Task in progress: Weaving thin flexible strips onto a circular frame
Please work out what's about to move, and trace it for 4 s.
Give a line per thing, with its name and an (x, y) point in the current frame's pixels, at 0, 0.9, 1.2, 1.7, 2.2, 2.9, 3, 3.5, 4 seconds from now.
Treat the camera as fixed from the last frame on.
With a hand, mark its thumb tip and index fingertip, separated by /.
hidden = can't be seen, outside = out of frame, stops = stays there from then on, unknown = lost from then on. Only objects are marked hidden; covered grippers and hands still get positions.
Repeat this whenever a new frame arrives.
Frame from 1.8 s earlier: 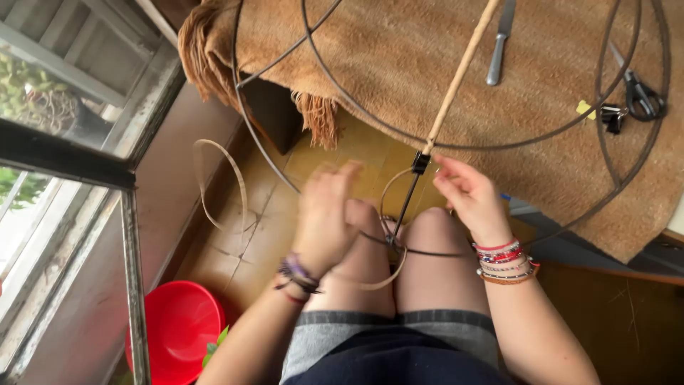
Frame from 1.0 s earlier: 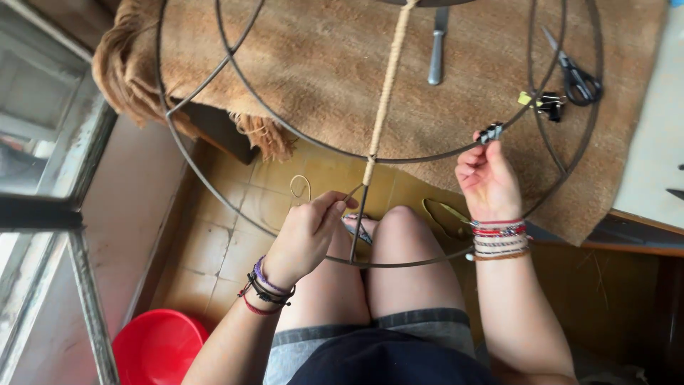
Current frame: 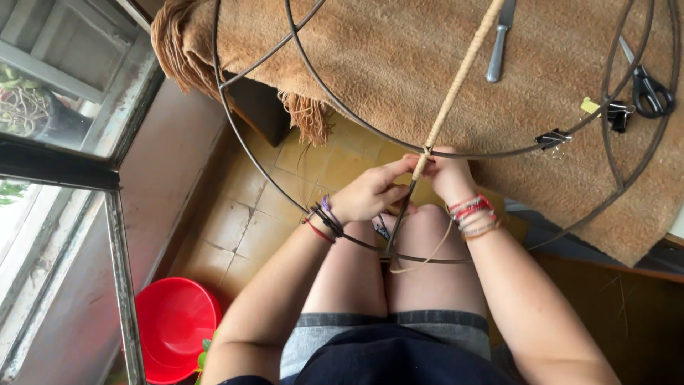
thin tan cane strip: (440, 244) (424, 185) (404, 260) (406, 174) (418, 267) (347, 223) (364, 242) (437, 273) (452, 274)
left hand: (413, 192)/(431, 171) (206, 158)/(220, 180) (310, 184)/(309, 180) (181, 153)/(165, 127) (421, 188)/(434, 154) (240, 184)/(230, 220) (256, 229)/(254, 227) (305, 143)/(314, 132) (424, 198)/(447, 174)
right hand: (407, 160)/(410, 166) (427, 186)/(414, 194) (428, 186)/(417, 194) (427, 185)/(418, 195) (412, 176)/(413, 172) (431, 191)/(419, 195) (433, 189)/(420, 192) (430, 184)/(418, 191) (410, 173)/(410, 172)

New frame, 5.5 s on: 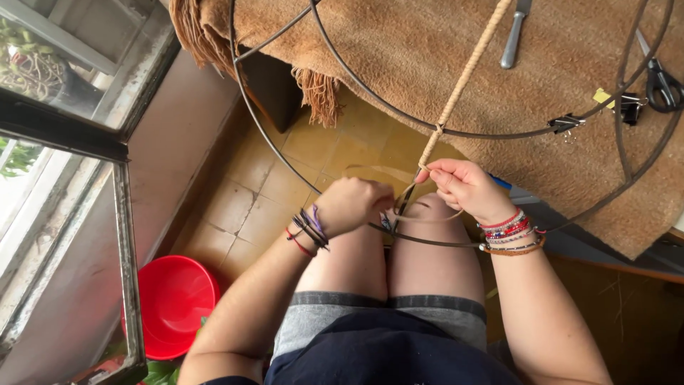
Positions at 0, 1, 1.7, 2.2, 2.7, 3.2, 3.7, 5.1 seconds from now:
thin tan cane strip: (422, 219) (419, 218) (396, 209) (410, 171) (395, 170) (453, 252) (424, 260) (412, 267)
left hand: (391, 203)/(391, 198) (423, 176)/(434, 146) (333, 188)/(338, 200) (387, 254)/(391, 204) (388, 255)/(392, 233) (435, 239)/(441, 227) (389, 234)/(392, 224) (414, 176)/(398, 176)
right hand: (433, 174)/(421, 179) (421, 159)/(423, 161) (435, 177)/(421, 180) (433, 174)/(421, 175) (432, 172)/(421, 174) (429, 169)/(418, 174) (431, 168)/(419, 174) (431, 162)/(434, 146)

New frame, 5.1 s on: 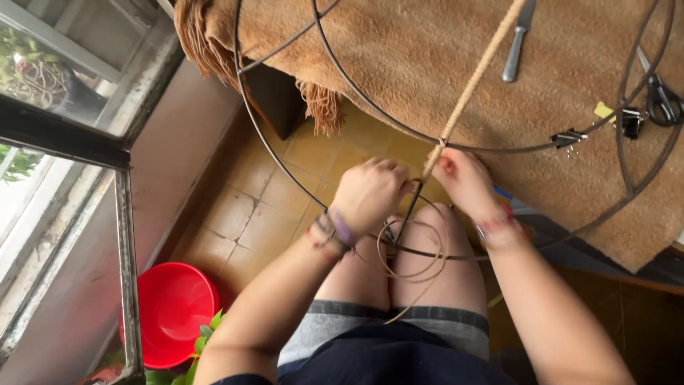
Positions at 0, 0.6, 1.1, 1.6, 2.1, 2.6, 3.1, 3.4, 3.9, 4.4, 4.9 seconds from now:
thin tan cane strip: (411, 276) (403, 200) (391, 229) (402, 269) (434, 201) (395, 228) (396, 233) (433, 210) (401, 225) (409, 214) (421, 200)
left hand: (413, 187)/(398, 187) (483, 281)/(482, 270) (319, 217)/(307, 251) (427, 190)/(443, 161) (472, 302)/(454, 296) (363, 286)/(366, 296) (415, 194)/(403, 194) (442, 288)/(453, 290) (412, 262)/(429, 247) (422, 224)/(421, 195) (453, 261)/(457, 227)
right hand: (430, 171)/(433, 155) (444, 217)/(428, 203) (437, 179)/(436, 186) (422, 174)/(423, 177) (441, 200)/(419, 202) (433, 185)/(425, 192) (421, 184)/(421, 175) (448, 198)/(419, 202) (440, 200)/(428, 206) (421, 187)/(415, 186) (464, 221)/(444, 209)

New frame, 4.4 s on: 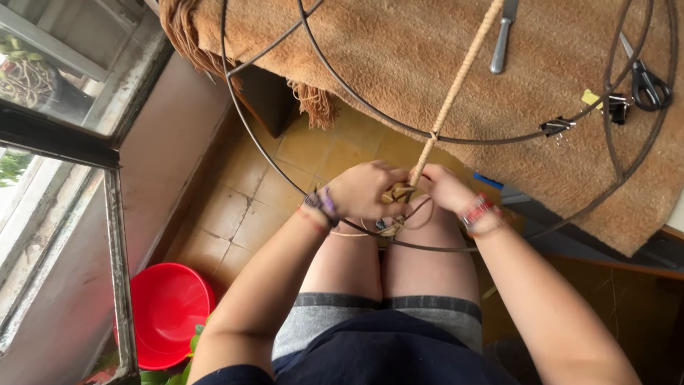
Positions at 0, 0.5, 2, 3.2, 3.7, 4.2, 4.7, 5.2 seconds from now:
thin tan cane strip: (400, 203) (410, 188) (398, 213) (401, 217) (400, 221) (398, 219) (397, 219) (392, 210)
black binder clip: (555, 126) (555, 126) (555, 126) (555, 126) (555, 126) (525, 151) (413, 189) (410, 186)
left hand: (411, 211)/(411, 183) (441, 245)/(445, 212) (403, 198)/(412, 175) (415, 199)/(425, 192) (408, 217)/(397, 202) (408, 207)/(390, 203) (407, 205)/(391, 200) (371, 229)/(369, 201)
right hand: (411, 177)/(406, 177) (453, 208)/(434, 197) (411, 180)/(412, 184) (421, 194)/(416, 190) (555, 149)/(516, 150) (525, 165)/(523, 169) (422, 192)/(416, 185) (430, 222)/(423, 216)

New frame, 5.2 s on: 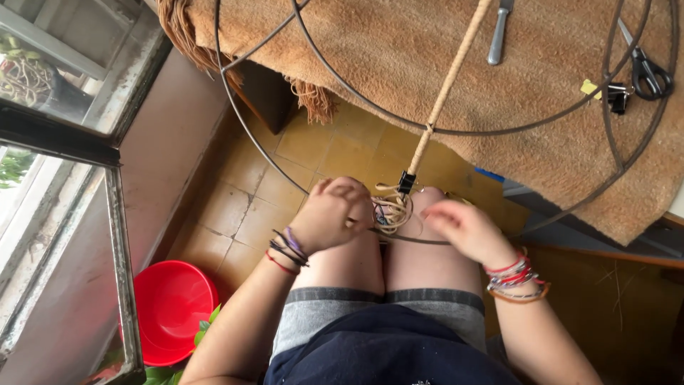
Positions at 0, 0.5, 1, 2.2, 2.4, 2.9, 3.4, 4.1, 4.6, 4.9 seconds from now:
thin tan cane strip: (392, 207) (390, 218) (403, 208) (408, 209) (400, 206) (400, 208) (395, 227) (405, 207) (390, 237) (379, 229)
left hand: (371, 226)/(369, 198) (371, 219)/(364, 218) (376, 244)/(365, 205) (382, 262)/(367, 271) (296, 224)/(277, 234) (380, 231)/(367, 231) (240, 189)/(232, 218) (377, 221)/(375, 212) (289, 204)/(293, 226) (201, 187)/(202, 218)
right hand: (431, 219)/(424, 213) (435, 241)/(420, 241) (462, 216)/(458, 201) (462, 222)/(450, 202) (467, 208)/(459, 199) (430, 209)/(428, 187) (438, 217)/(438, 241) (427, 215)/(416, 203) (457, 234)/(462, 261) (459, 226)/(467, 245)

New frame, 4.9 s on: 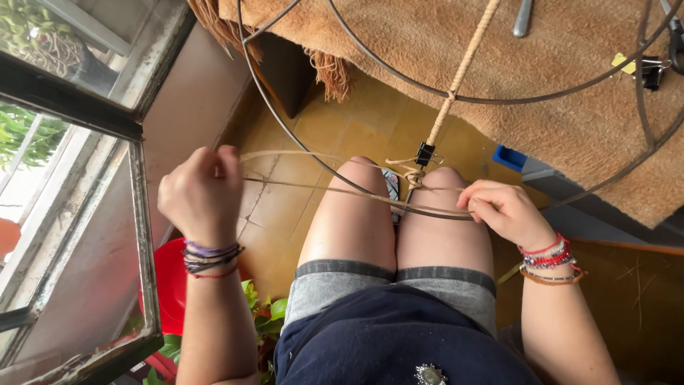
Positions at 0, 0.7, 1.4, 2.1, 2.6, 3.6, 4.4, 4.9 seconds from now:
thin tan cane strip: (390, 201) (420, 182) (400, 209) (413, 174) (428, 177) (411, 182) (410, 172) (432, 170)
left hand: (218, 153)/(218, 182) (396, 187)/(390, 185) (205, 156)/(207, 197) (394, 184)/(387, 187) (310, 169)/(308, 184) (403, 188)/(390, 193) (228, 164)/(223, 179) (334, 146)/(339, 139)
right hand: (471, 203)/(479, 222) (436, 207)/(426, 210) (483, 203)/(492, 225) (430, 209)/(421, 211) (480, 209)/(486, 233) (421, 213)/(427, 212) (469, 199)/(485, 214) (472, 200)/(460, 178)

